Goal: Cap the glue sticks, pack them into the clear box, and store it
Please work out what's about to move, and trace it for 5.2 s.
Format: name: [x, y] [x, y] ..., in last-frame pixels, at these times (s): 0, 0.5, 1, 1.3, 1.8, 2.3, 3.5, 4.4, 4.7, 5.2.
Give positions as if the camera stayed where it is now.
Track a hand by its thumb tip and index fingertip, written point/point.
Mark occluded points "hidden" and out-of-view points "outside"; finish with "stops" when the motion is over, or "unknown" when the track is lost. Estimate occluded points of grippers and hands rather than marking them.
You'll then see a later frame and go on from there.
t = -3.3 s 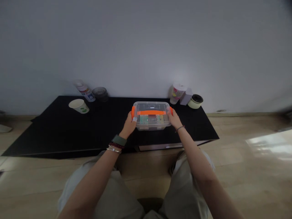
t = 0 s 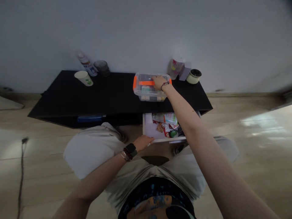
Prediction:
clear plastic box with orange latches: [152, 91] [168, 108] [167, 128] [161, 131] [160, 132] [159, 129] hidden hidden hidden hidden
clear lid with orange handle: [152, 83] [168, 103] [166, 125] [161, 129] [160, 130] [159, 128] hidden hidden hidden hidden
white drawer: [171, 128] [174, 130] [173, 128] [173, 128] [173, 127] [173, 126] [176, 115] [174, 111] stops
left hand: [151, 143]/[153, 143] [150, 147]/[150, 146] [147, 149]/[148, 148] [148, 149]/[149, 148] [148, 148]/[149, 148] [149, 143]/[153, 129] [148, 118]/[150, 106] [146, 114]/[150, 107] [146, 115]/[150, 107] [151, 109]/[156, 102]
right hand: [151, 86]/[152, 80] [169, 107]/[167, 102] [168, 128]/[167, 123] [163, 132]/[161, 128] [162, 133]/[159, 129] [157, 134]/[156, 122] [161, 118]/[160, 108] [161, 113]/[158, 109] [162, 115]/[159, 108] [163, 114]/[153, 113]

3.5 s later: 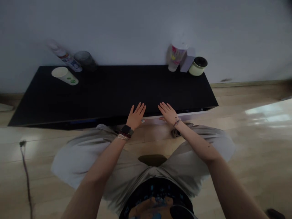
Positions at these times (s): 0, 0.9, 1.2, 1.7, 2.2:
left hand: [145, 119]/[147, 106] [143, 114]/[147, 106] [143, 115]/[147, 106] [144, 118]/[152, 106] [121, 92]/[118, 82]
right hand: [160, 118]/[158, 107] [159, 113]/[157, 107] [161, 114]/[157, 107] [159, 126]/[148, 122] [165, 94]/[168, 80]

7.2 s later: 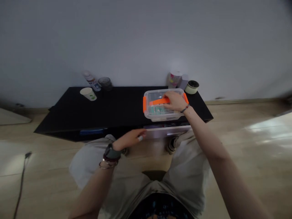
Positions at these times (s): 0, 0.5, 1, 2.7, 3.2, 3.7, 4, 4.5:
clear plastic box with orange latches: [165, 107] [152, 104] [153, 105] [138, 100] [134, 97] [127, 94] stops
clear lid with orange handle: [165, 102] [151, 98] [152, 98] [174, 100] [172, 99] stops
green glue stick: hidden hidden hidden [145, 99] [141, 99] [136, 92] [148, 93] [140, 112]
left hand: [144, 137]/[148, 132] [132, 99]/[133, 102] [137, 100]/[136, 100] [122, 104]/[125, 105] [122, 104]/[121, 98] [130, 109]/[133, 106] [129, 106]/[130, 99] [141, 112]/[143, 108]
right hand: [164, 104]/[163, 100] [153, 102]/[151, 99] [167, 98]/[169, 99] [171, 98]/[175, 100] [135, 90]/[136, 88] [131, 89]/[132, 84] [150, 85]/[152, 91] [137, 106]/[140, 103]

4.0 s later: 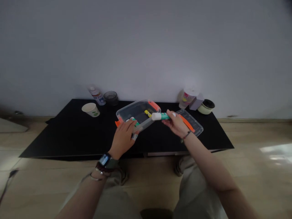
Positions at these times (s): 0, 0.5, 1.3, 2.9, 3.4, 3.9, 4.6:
green glue stick: [162, 116] [150, 140] [162, 168] [154, 128] [161, 131] [154, 123] [153, 123]
yellow glue stick: [148, 114] [148, 114] [148, 114] hidden hidden [170, 127] [163, 158]
white glue cap: hidden [154, 132] [204, 116] hidden hidden [167, 116] [167, 116]
left hand: [138, 131]/[139, 122] [152, 141]/[154, 135] [167, 157]/[167, 171] [156, 144]/[157, 140] [157, 144]/[160, 138] [160, 136]/[161, 125] [165, 145]/[167, 158]
right hand: [166, 109]/[167, 115] [150, 138]/[152, 130] [192, 111]/[188, 114] unknown

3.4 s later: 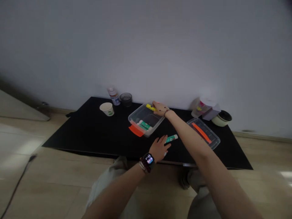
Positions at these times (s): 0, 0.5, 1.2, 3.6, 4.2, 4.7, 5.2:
green glue stick: [172, 139] [166, 129] [168, 131] [168, 134] [176, 139] [176, 139] [178, 141]
green glue stick: [146, 125] [146, 125] [146, 125] hidden [177, 159] [170, 152] [166, 135]
yellow glue stick: hidden [188, 138] [182, 172] hidden [189, 132] stops
yellow glue cap: hidden [190, 132] hidden [182, 123] stops
white glue cap: hidden hidden hidden hidden [181, 148] [185, 140] [187, 136]
left hand: [167, 152]/[171, 145] [171, 144]/[172, 132] [180, 157]/[181, 171] [164, 141]/[164, 136] [178, 152]/[177, 160] [170, 146]/[169, 152] [164, 138]/[161, 134]

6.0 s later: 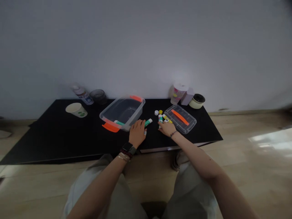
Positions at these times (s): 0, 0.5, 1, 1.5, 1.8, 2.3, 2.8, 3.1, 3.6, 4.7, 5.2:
green glue stick: [147, 123] [143, 125] [143, 125] [147, 125] [139, 120] stops
green glue stick: [120, 123] [120, 123] [132, 115] [148, 105] [155, 129] [151, 145] [153, 138] [154, 139] [152, 137] [149, 128] [152, 119]
white glue cap: hidden hidden hidden [159, 104] [161, 123] [163, 119] [165, 116] [160, 110] [155, 112] hidden hidden
left hand: [145, 129]/[146, 121] [140, 141]/[144, 136] [141, 146]/[146, 143] [144, 137]/[147, 130] [153, 137]/[153, 126] [155, 142]/[155, 154] [156, 139]/[152, 142] [157, 141]/[154, 144] [155, 139]/[152, 140] [149, 130]/[148, 128] [143, 131]/[144, 126]
right hand: [159, 129]/[158, 124] [148, 113]/[148, 110] unknown

